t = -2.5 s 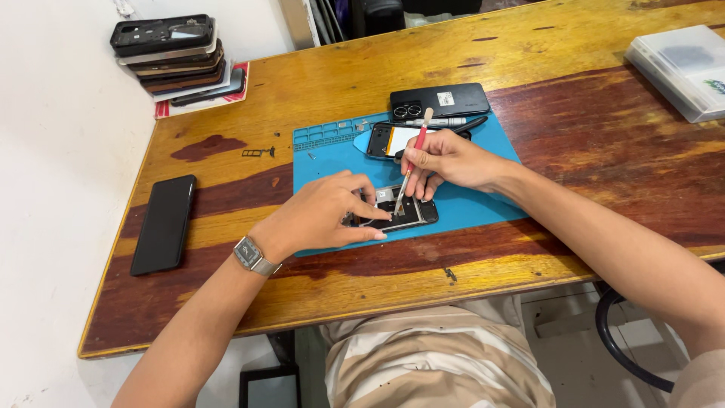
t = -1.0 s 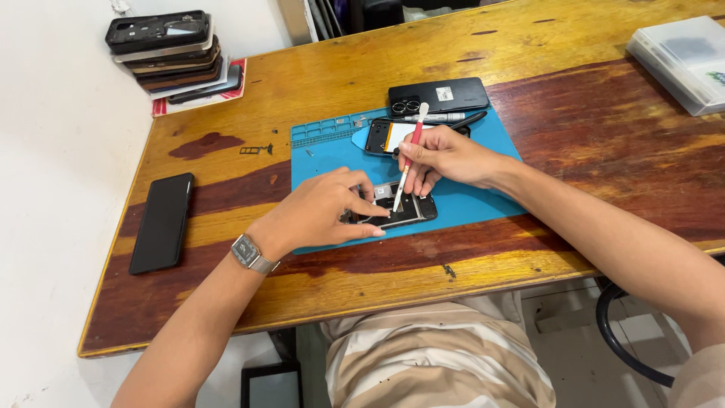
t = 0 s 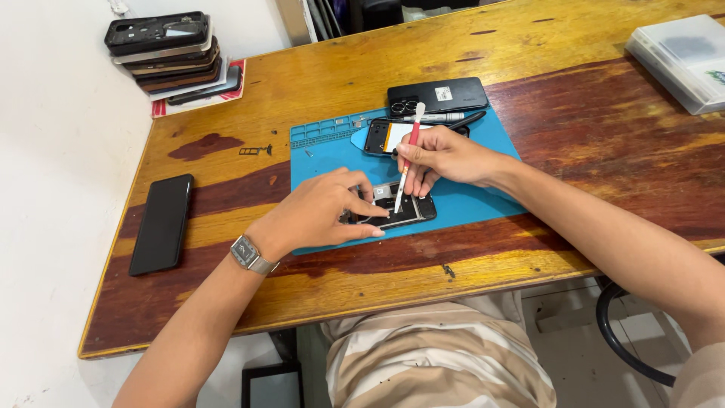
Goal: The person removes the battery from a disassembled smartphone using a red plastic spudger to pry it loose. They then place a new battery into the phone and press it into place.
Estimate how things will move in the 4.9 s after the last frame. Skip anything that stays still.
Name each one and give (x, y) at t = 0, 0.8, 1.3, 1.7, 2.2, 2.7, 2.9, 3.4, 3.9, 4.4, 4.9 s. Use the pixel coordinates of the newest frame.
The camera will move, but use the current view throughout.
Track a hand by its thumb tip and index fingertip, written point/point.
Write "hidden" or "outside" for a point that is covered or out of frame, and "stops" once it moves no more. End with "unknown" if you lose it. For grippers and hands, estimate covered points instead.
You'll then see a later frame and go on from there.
red-handled metal spudger: (409, 158) (408, 157) (407, 155) (408, 155) (408, 157) (431, 129) (422, 135) (420, 140) (419, 142) (419, 143) (413, 154)
left hand: (377, 238)/(384, 221) (377, 238)/(384, 220) (376, 238)/(384, 220) (376, 238)/(383, 221) (376, 239)/(381, 221) (381, 236)/(388, 202) (383, 239)/(391, 204) (383, 243)/(390, 212) (381, 239)/(387, 221) (377, 209)/(375, 202) (372, 231)/(337, 202)
right hand: (401, 145)/(403, 171) (401, 145)/(401, 170) (401, 144)/(402, 170) (403, 141)/(404, 168) (402, 141)/(404, 169) (423, 109)/(423, 141) (415, 119)/(417, 148) (411, 124)/(416, 152) (408, 128)/(413, 156) (408, 129)/(414, 156) (400, 143)/(406, 168)

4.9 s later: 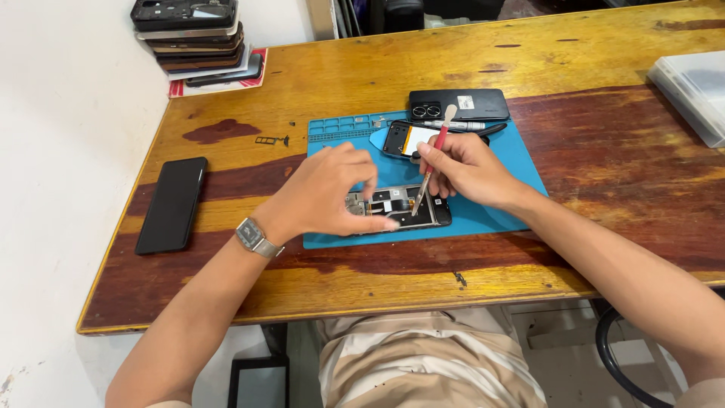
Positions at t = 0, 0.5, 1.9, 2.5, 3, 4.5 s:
red-handled metal spudger: (434, 159) (433, 159) (443, 148) stops
left hand: (389, 231)/(356, 198) (380, 242)/(393, 173) (391, 242)/(402, 182) (399, 253)/(413, 210) (397, 243)/(388, 204) (394, 262)/(391, 215)
right hand: (423, 147)/(425, 172) (424, 147)/(426, 173) (428, 140)/(437, 165) (433, 133)/(441, 160) stops

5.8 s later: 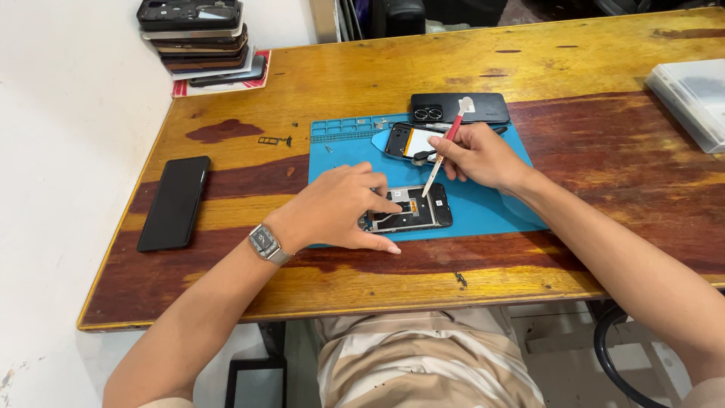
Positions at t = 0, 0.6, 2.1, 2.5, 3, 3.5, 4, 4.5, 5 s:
red-handled metal spudger: (445, 147) (448, 145) (435, 150) (437, 177) (431, 179) stops
left hand: (394, 258)/(393, 215) (397, 258)/(397, 217) (386, 246)/(377, 206) (384, 249)/(378, 212) (378, 252)/(377, 215) stops
right hand: (432, 139)/(442, 164) (436, 132)/(441, 158) (425, 151)/(421, 158) (420, 171)/(413, 181) (420, 161)/(414, 182) (422, 153)/(416, 181) (427, 164)/(439, 189) stops

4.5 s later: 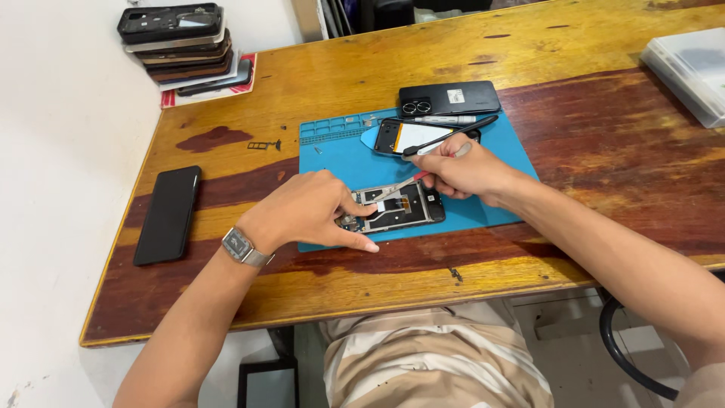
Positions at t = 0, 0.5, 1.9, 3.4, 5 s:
red-handled metal spudger: (421, 175) (419, 175) (419, 175) (436, 162) (434, 164)

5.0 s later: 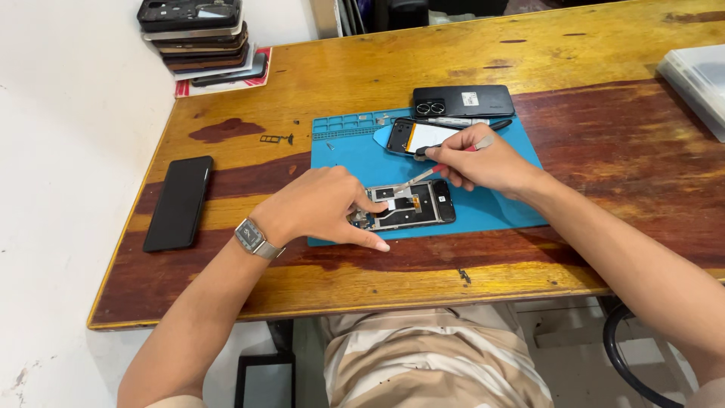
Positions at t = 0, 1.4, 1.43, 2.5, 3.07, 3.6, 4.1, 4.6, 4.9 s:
left hand: (380, 255)/(379, 211) outside outside (378, 254)/(376, 177) (380, 248)/(382, 186) (383, 247)/(387, 185) (385, 242)/(386, 187) (386, 243)/(385, 186) (367, 253)/(379, 159)
right hand: (427, 151)/(441, 174) (426, 149)/(438, 173) (426, 148)/(439, 173) (443, 152)/(460, 171) (433, 156)/(452, 175) (430, 158)/(447, 180) stops

